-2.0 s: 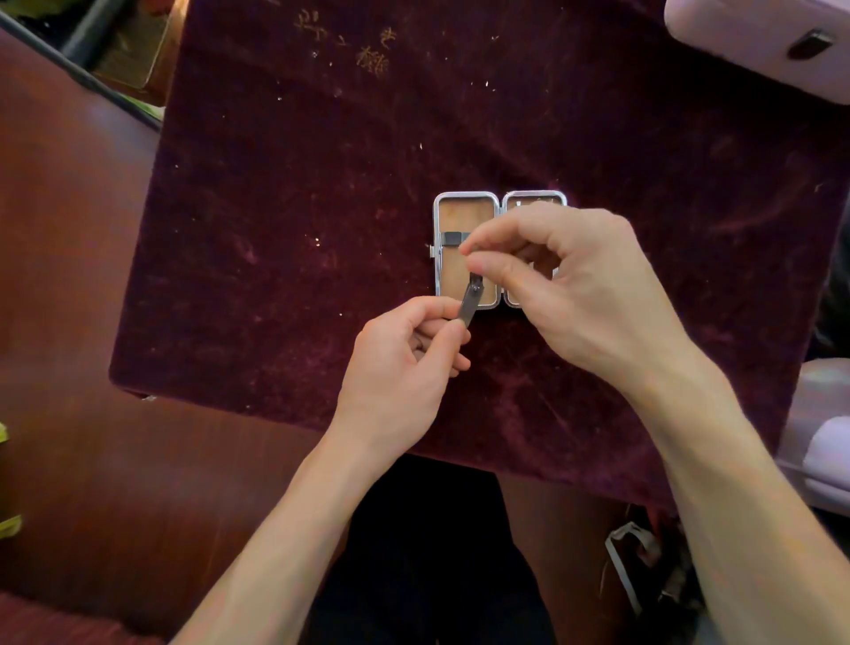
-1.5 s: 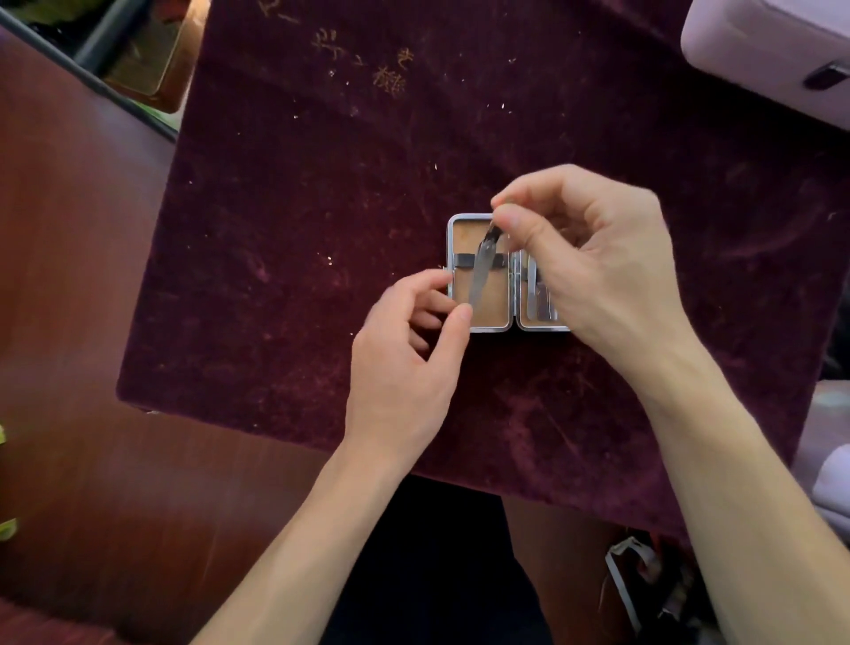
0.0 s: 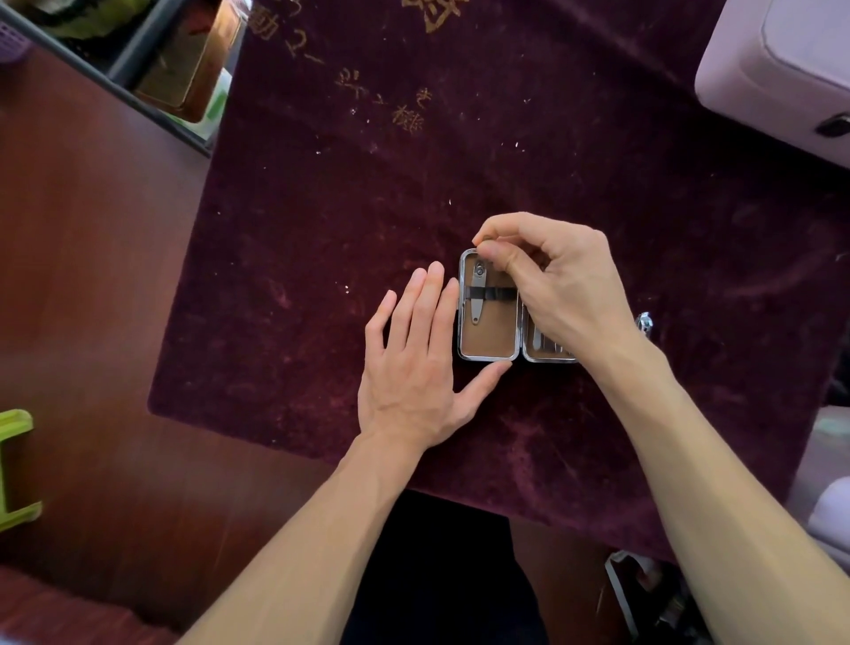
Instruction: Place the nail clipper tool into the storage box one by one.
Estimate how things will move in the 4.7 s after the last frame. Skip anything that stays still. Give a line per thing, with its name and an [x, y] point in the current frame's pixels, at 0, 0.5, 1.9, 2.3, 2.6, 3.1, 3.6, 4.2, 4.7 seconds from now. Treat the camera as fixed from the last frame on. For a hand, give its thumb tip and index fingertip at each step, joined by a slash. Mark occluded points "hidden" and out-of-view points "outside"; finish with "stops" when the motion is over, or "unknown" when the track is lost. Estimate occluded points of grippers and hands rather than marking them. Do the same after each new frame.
shiny slanted nail clipper: [644, 324] [644, 324] [644, 324] [644, 324] [659, 336] [657, 344] [607, 355] [563, 349] [523, 266]
left hand: [497, 353]/[438, 278] [495, 353]/[436, 277] [482, 348]/[440, 278] [498, 356]/[440, 278] [489, 349]/[442, 276] [627, 377]/[640, 352] [578, 367]/[597, 376] [528, 370]/[550, 370] [494, 314]/[504, 296]
right hand: [489, 242]/[477, 243] [485, 275]/[484, 272] [475, 322]/[478, 315] [636, 357]/[659, 341] [651, 348]/[653, 343] [636, 366]/[630, 365] [611, 369]/[616, 348] [578, 299]/[578, 292] [537, 215]/[525, 196]

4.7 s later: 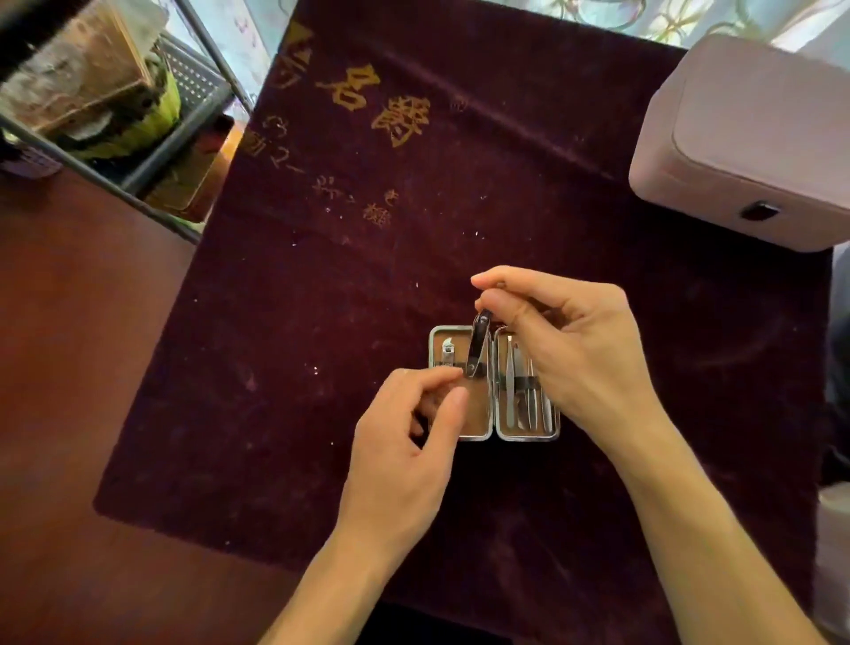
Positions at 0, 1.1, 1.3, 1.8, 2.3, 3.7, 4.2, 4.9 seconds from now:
shiny slanted nail clipper: [478, 343] [493, 323] [491, 332] [478, 340] [476, 354] [475, 369] stops
left hand: [457, 392]/[467, 373] [499, 449]/[455, 370] [500, 455]/[458, 371] [490, 438]/[463, 367] [487, 438]/[469, 370] [472, 433]/[455, 384] [473, 434]/[462, 384] [439, 398]/[414, 350]
right hand: [491, 295]/[477, 278] [505, 283]/[492, 267] [501, 291]/[486, 276] [480, 302]/[466, 293] [478, 327]/[467, 317] [468, 443]/[467, 400] [463, 444]/[468, 386] [560, 416]/[581, 376]

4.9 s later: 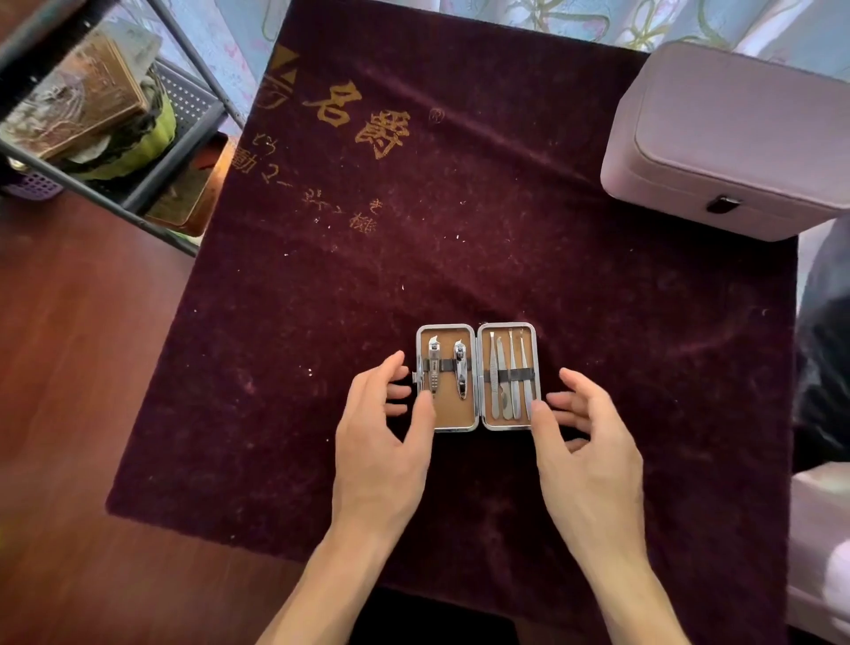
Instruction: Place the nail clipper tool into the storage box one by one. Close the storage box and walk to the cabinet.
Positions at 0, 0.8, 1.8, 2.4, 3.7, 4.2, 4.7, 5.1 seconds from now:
brown manicure storage case: [478, 376] [496, 375] [481, 408] [483, 411] hidden hidden hidden hidden
left hand: [426, 393]/[402, 350] [461, 383]/[474, 360] [456, 426]/[463, 384] [459, 430]/[466, 391] outside outside unknown
right hand: [540, 406]/[560, 367] [507, 403]/[518, 367] [507, 428]/[499, 392] [484, 428]/[479, 395] unknown

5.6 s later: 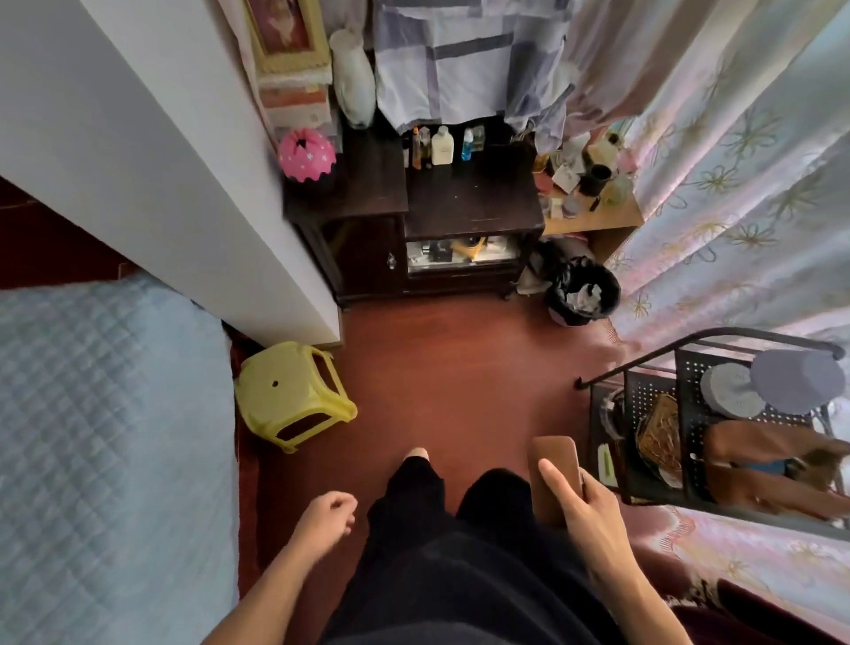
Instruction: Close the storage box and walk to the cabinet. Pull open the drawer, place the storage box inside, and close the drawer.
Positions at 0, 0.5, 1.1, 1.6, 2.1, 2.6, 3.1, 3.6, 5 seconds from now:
brown manicure storage case: [555, 477] [572, 328] [564, 242] [524, 239] [497, 280] [491, 303] [491, 295] [496, 302] [461, 296]
left hand: [350, 507]/[356, 512] [401, 355]/[404, 361] [400, 309]/[402, 317] [454, 252]/[458, 255] [460, 288]/[464, 289] [452, 292]/[454, 290] [454, 289]/[456, 288] [455, 292]/[458, 292] [420, 307]/[434, 313]
right hand: [546, 469]/[540, 483] [562, 321]/[557, 335] [558, 234]/[552, 248] [521, 226]/[514, 247] [497, 273]/[493, 288] [493, 295]/[490, 304] [494, 288]/[490, 299] [497, 296]/[495, 306] [460, 292]/[459, 291]

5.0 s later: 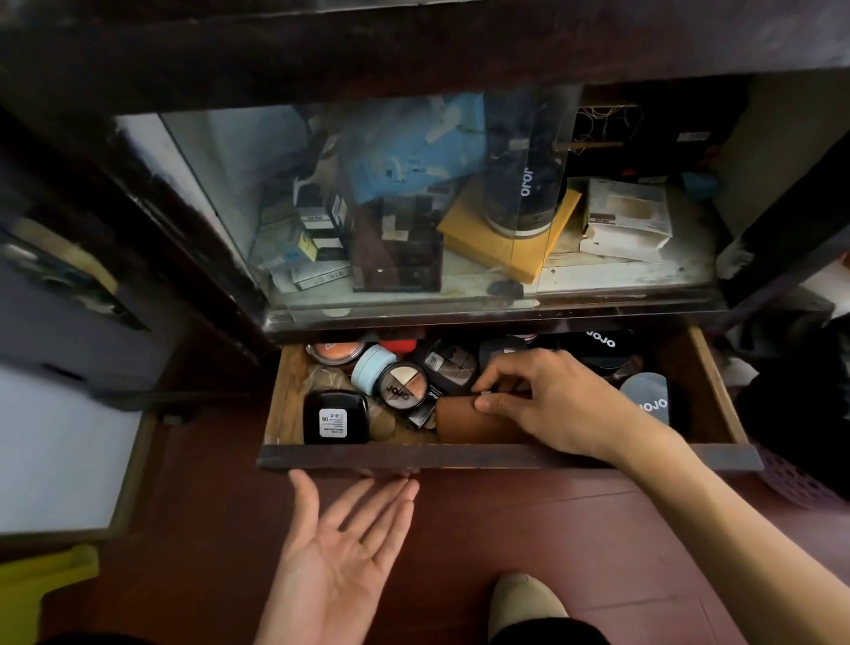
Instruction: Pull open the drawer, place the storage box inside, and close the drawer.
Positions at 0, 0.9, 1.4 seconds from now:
dark wooden drawer: [505, 412] [503, 414] [503, 393]
left hand: [304, 466]/[377, 475] [300, 472]/[382, 492] [292, 422]/[370, 441]
right hand: [476, 401]/[472, 395] [652, 477]/[674, 490] [627, 431]/[661, 438]

